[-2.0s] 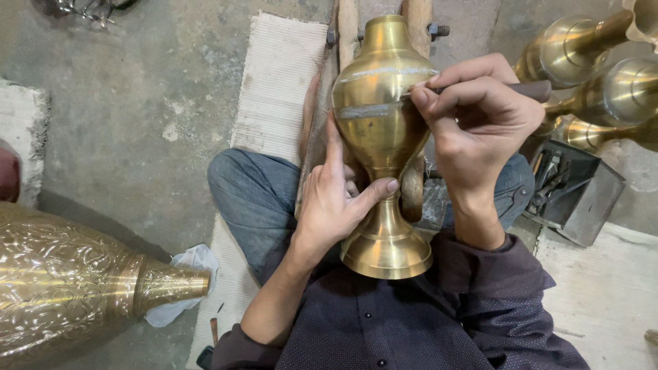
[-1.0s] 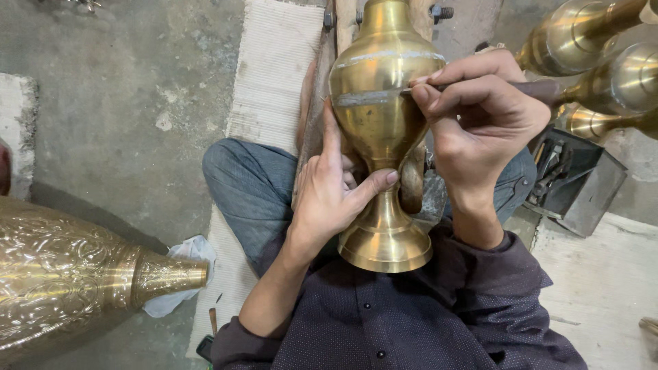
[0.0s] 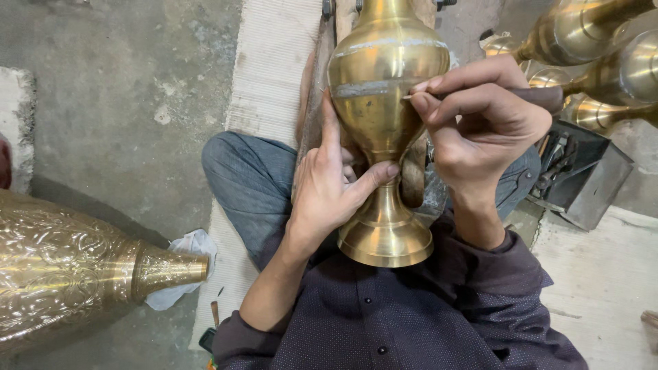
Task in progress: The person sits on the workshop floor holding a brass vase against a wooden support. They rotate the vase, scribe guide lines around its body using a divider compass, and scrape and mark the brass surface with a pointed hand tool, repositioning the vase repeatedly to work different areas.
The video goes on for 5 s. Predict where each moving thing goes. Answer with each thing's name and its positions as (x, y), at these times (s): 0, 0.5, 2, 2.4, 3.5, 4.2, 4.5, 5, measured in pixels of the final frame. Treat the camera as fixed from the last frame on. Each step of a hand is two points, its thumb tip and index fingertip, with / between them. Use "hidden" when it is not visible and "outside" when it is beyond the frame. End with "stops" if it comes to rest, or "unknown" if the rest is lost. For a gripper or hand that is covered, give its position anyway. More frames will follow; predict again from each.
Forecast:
plain brass vase with threaded neck: (386, 117) (386, 116) (386, 114) (385, 114) (383, 109) (374, 112) stops
pointed scribing tool with dark handle: (487, 98) (485, 105) (477, 122) (473, 126) (465, 135) (497, 368) (522, 369) outside
left hand: (391, 169)/(317, 90) (393, 167)/(316, 87) (392, 168)/(315, 87) (390, 169)/(312, 89) (389, 165)/(312, 86) (382, 162)/(313, 84) (382, 160)/(313, 84) (382, 163)/(297, 89)
right hand: (419, 90)/(433, 113) (417, 97)/(434, 123) (412, 115)/(432, 139) (409, 120)/(427, 144) (404, 134)/(421, 153) outside outside outside

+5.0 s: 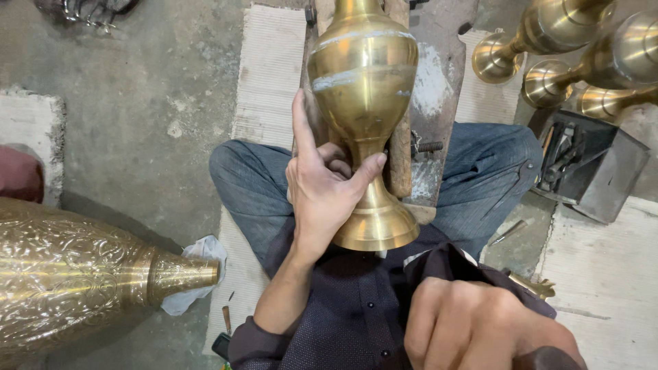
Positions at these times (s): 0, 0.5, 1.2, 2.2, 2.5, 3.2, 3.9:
plain brass vase with threaded neck: (366, 107) (365, 107) (361, 110) (364, 108) (362, 112) (362, 122) (364, 137)
pointed scribing tool with dark handle: (531, 360) (521, 360) (524, 358) (495, 319) (472, 261) (471, 243) (479, 235)
left hand: (377, 160)/(291, 94) (365, 157)/(308, 92) (371, 156)/(305, 92) (371, 153)/(316, 87) (369, 153)/(315, 87) (372, 175)/(306, 111) (370, 180)/(316, 113)
right hand: outside/(534, 363) outside outside outside (431, 310)/(426, 305) (423, 260)/(425, 247) (428, 248)/(433, 235)

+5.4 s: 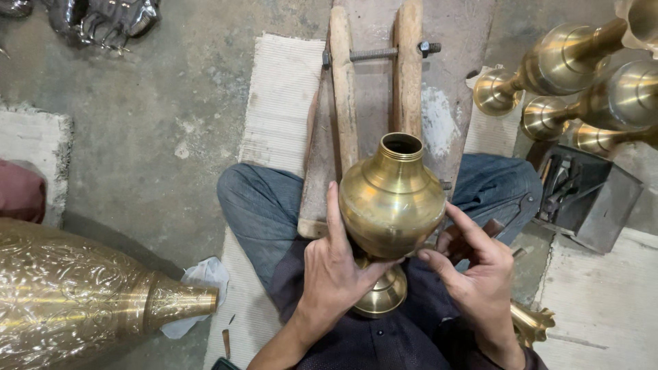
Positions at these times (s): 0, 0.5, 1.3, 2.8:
pointed scribing tool with dark handle: (473, 243) (497, 208) (484, 195) (482, 201)
right hand: (423, 253)/(444, 203) (447, 217)/(481, 167) (428, 191)/(443, 190) (425, 197)/(447, 224)

